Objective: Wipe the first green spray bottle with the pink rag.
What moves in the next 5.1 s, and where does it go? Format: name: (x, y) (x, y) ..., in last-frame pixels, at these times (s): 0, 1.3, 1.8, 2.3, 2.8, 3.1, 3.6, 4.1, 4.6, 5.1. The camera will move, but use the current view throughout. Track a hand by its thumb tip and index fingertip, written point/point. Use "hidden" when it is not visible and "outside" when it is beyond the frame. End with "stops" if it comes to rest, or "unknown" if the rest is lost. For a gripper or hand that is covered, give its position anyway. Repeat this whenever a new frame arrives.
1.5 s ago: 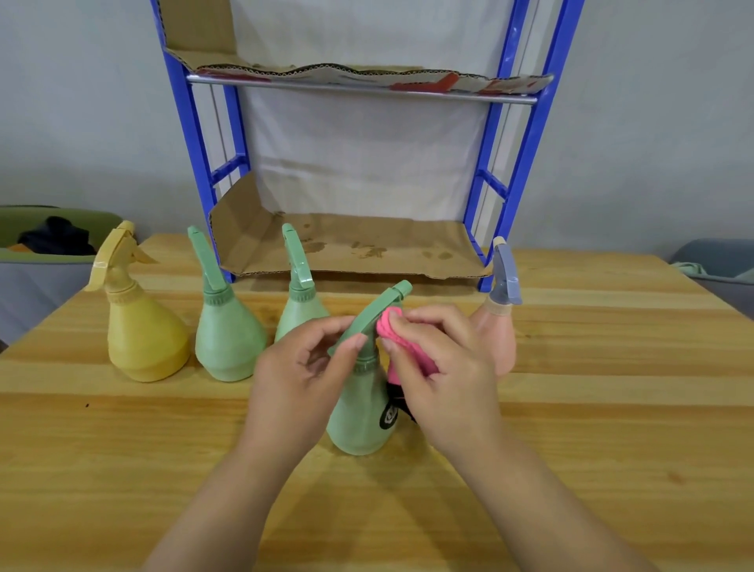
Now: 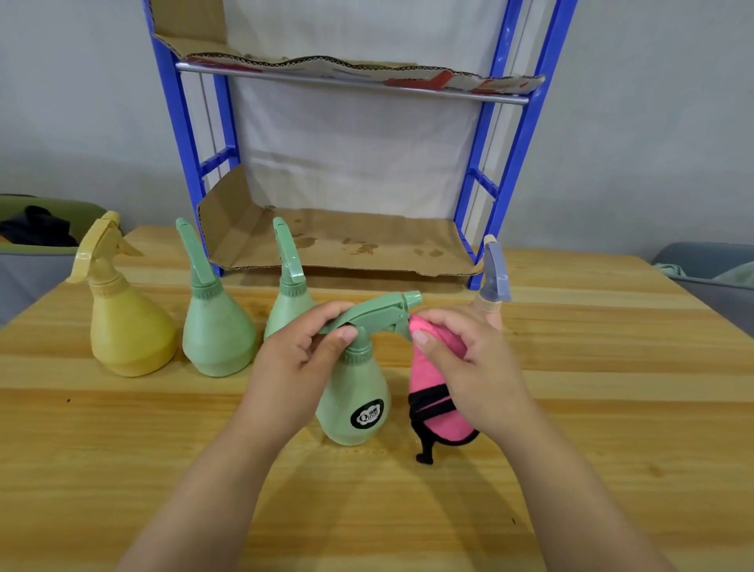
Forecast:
pink rag with black trim: (436, 383) (456, 401) (398, 370) (361, 366) (401, 395) (418, 392) (451, 399) (448, 412) (454, 436) (418, 436)
green spray bottle: (355, 380) (381, 387) (368, 394) (360, 398) (366, 395) (374, 386) (381, 392) (377, 398) (379, 403) (376, 395)
left hand: (357, 323)/(374, 307) (361, 330)/(371, 297) (362, 338)/(369, 306) (344, 338)/(360, 302) (373, 344)/(373, 308) (369, 330)/(375, 311) (362, 328)/(371, 304) (370, 321)/(379, 284) (368, 365)/(354, 351) (388, 395)/(380, 366)
right hand: (409, 329)/(403, 317) (436, 363)/(431, 337) (379, 357)/(380, 336) (355, 368)/(349, 349) (387, 357)/(388, 330) (402, 338)/(404, 318) (444, 353)/(452, 331) (431, 368)/(415, 336) (445, 391)/(461, 375) (399, 390)/(402, 375)

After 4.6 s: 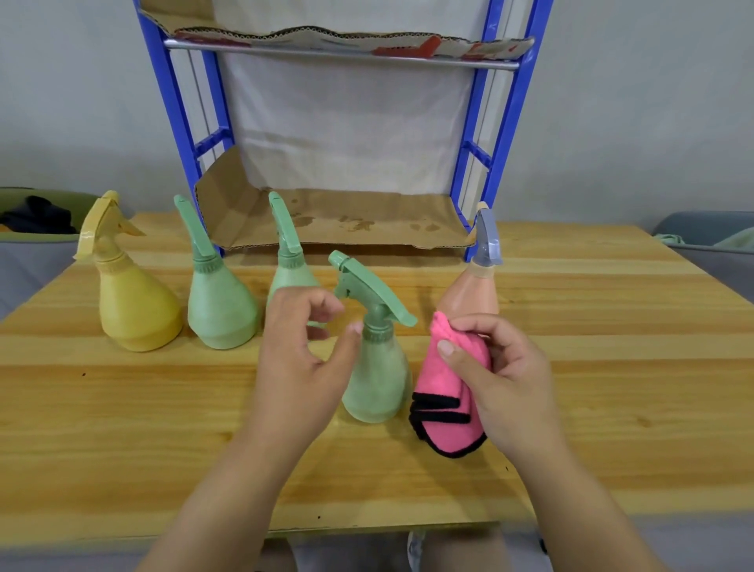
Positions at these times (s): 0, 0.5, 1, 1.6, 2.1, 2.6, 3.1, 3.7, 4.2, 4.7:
pink rag with black trim: (447, 386) (413, 389) (391, 383) (388, 391) (380, 391) (379, 392) (383, 389) (382, 384) (423, 332) (462, 321)
green spray bottle: (375, 357) (372, 353) (368, 350) (365, 351) (356, 356) (359, 354) (363, 353) (362, 345) (387, 296) (417, 281)
left hand: (363, 324)/(349, 308) (385, 354)/(376, 326) (383, 357)/(374, 318) (371, 359)/(369, 321) (370, 372)/(351, 326) (374, 375)/(359, 333) (359, 368)/(361, 333) (371, 369)/(360, 323) (378, 320)/(372, 288) (402, 329)/(392, 263)
right hand: (438, 347)/(451, 328) (395, 349)/(396, 332) (395, 362)/(395, 316) (390, 365)/(390, 318) (382, 356)/(376, 316) (383, 360)/(377, 315) (389, 354)/(378, 316) (389, 351)/(386, 305) (423, 288)/(408, 266) (456, 263)/(429, 236)

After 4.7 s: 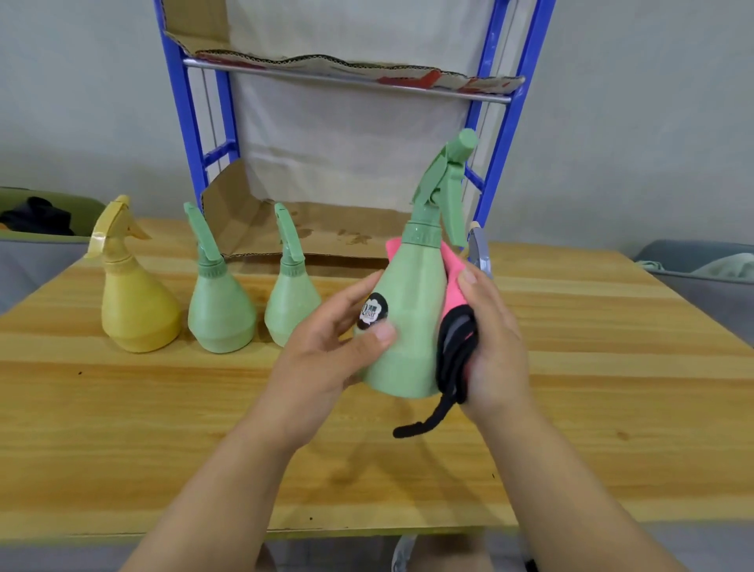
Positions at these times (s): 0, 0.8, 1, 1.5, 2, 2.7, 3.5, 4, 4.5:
pink rag with black trim: (455, 328) (460, 325) (451, 327) (459, 325) (463, 325) (457, 330) (464, 335) (444, 334) (467, 346)
green spray bottle: (415, 289) (435, 286) (430, 285) (440, 281) (432, 290) (430, 298) (419, 307) (391, 271) (412, 288)
left hand: (400, 332)/(392, 273) (405, 316)/(397, 284) (410, 342)/(401, 286) (414, 317)/(408, 296) (404, 329)/(414, 297) (423, 318)/(415, 304) (433, 354)/(422, 302) (395, 302)/(389, 281) (409, 305)/(414, 295)
right hand: (450, 275)/(427, 250) (467, 275)/(464, 241) (462, 284)/(464, 236) (472, 275)/(461, 241) (467, 281)/(452, 242) (465, 288)/(458, 244) (459, 294)/(430, 253) (428, 324)/(438, 257) (464, 311)/(444, 270)

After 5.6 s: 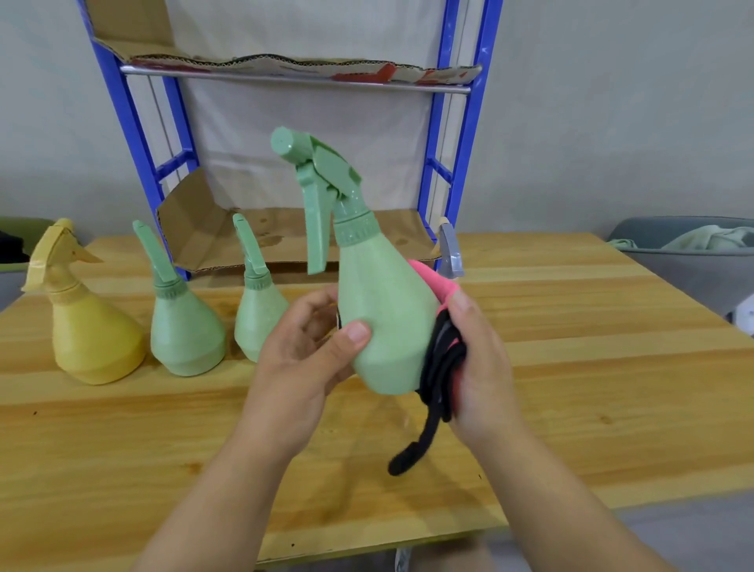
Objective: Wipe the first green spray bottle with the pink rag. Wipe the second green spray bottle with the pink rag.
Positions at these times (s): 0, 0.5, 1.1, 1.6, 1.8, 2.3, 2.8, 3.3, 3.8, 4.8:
pink rag with black trim: (443, 348) (437, 344) (427, 339) (441, 359) (437, 368) (458, 375) (463, 356) (451, 346) (389, 346) (371, 361)
green spray bottle: (377, 287) (394, 281) (374, 290) (392, 309) (389, 316) (382, 321) (386, 310) (383, 296) (342, 270) (342, 270)
green spray bottle: (260, 304) (260, 304) (260, 304) (260, 304) (260, 304) (260, 304) (260, 304) (260, 304) (260, 304) (275, 350)
left hand: (380, 336)/(360, 290) (385, 328)/(368, 283) (398, 334)/(377, 298) (410, 347)/(392, 301) (398, 354)/(391, 312) (393, 354)/(362, 306) (386, 354)/(354, 306) (381, 334)/(359, 302) (283, 327)/(270, 313) (275, 329)/(276, 300)
right hand: (437, 289)/(401, 265) (436, 309)/(422, 258) (396, 334)/(411, 266) (444, 318)/(412, 286) (432, 325)/(408, 303) (433, 358)/(436, 329) (453, 364)/(444, 329) (442, 357)/(436, 322) (372, 334)/(367, 331) (348, 316)/(341, 324)

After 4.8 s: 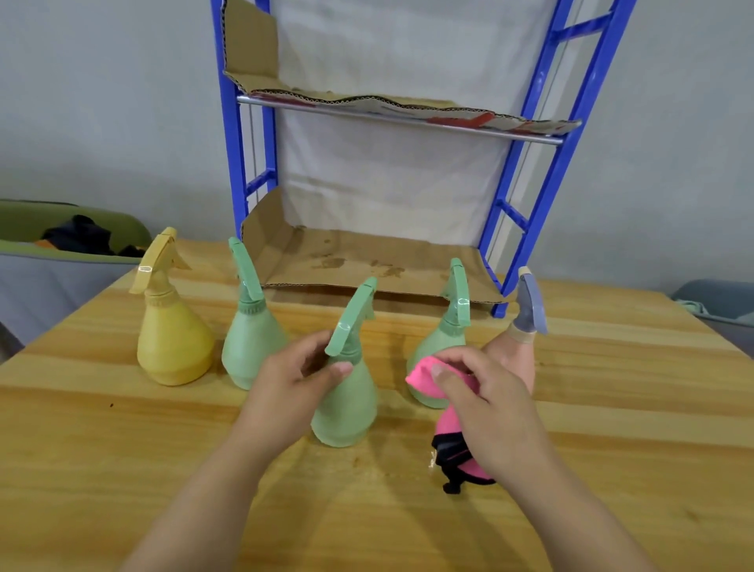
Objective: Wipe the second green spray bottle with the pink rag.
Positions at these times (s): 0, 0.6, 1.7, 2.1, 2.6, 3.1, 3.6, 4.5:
pink rag with black trim: (450, 413) (409, 370) (388, 379) (402, 384) (411, 409) (435, 426) (417, 426) (386, 437)
green spray bottle: (346, 382) (342, 406) (349, 408) (350, 409) (347, 410) (357, 417) (367, 431) (361, 445)
left hand: (350, 362)/(356, 333) (343, 385)/(350, 355) (360, 378)/(360, 354) (355, 379)/(362, 353) (352, 393)/(351, 355) (368, 404)/(362, 372) (320, 376)/(309, 374) (355, 407)/(363, 386)
right hand: (429, 361)/(422, 369) (380, 350)/(386, 326) (375, 362)/(371, 346) (388, 358)/(387, 342) (393, 386)/(391, 367) (425, 404)/(430, 376) (410, 406)/(412, 377) (380, 414)/(376, 394)

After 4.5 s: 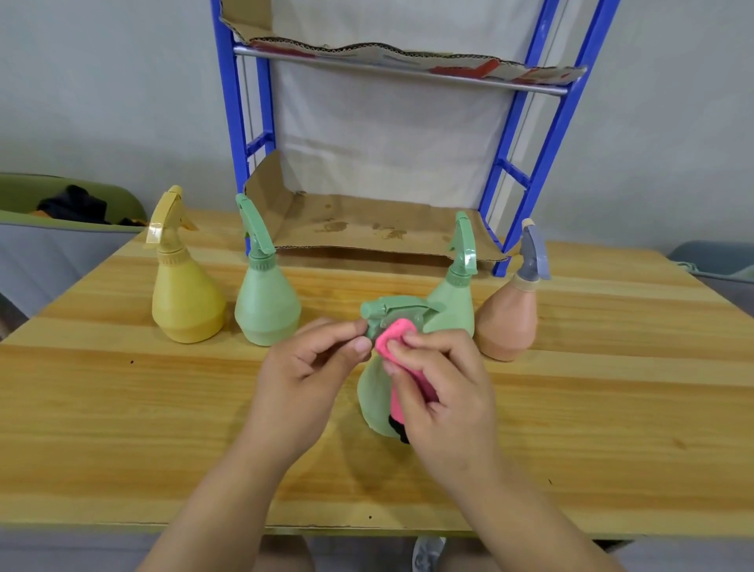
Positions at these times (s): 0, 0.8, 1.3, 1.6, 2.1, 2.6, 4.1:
pink rag with black trim: (403, 372) (430, 394) (422, 392) (411, 393) (411, 383) (447, 342) (485, 335)
green spray bottle: (381, 377) (392, 367) (386, 364) (379, 360) (386, 347) (404, 313) (447, 300)
left hand: (374, 341)/(382, 320) (383, 336)/(384, 325) (365, 351)/(367, 351) (389, 385)/(376, 348) (409, 375)/(384, 331) (414, 354)/(392, 292) (454, 357)/(433, 290)
right hand: (396, 351)/(392, 334) (416, 353)/(422, 340) (413, 360)/(414, 334) (404, 380)/(411, 328) (416, 357)/(421, 310) (446, 310)/(426, 281) (479, 293)/(474, 252)

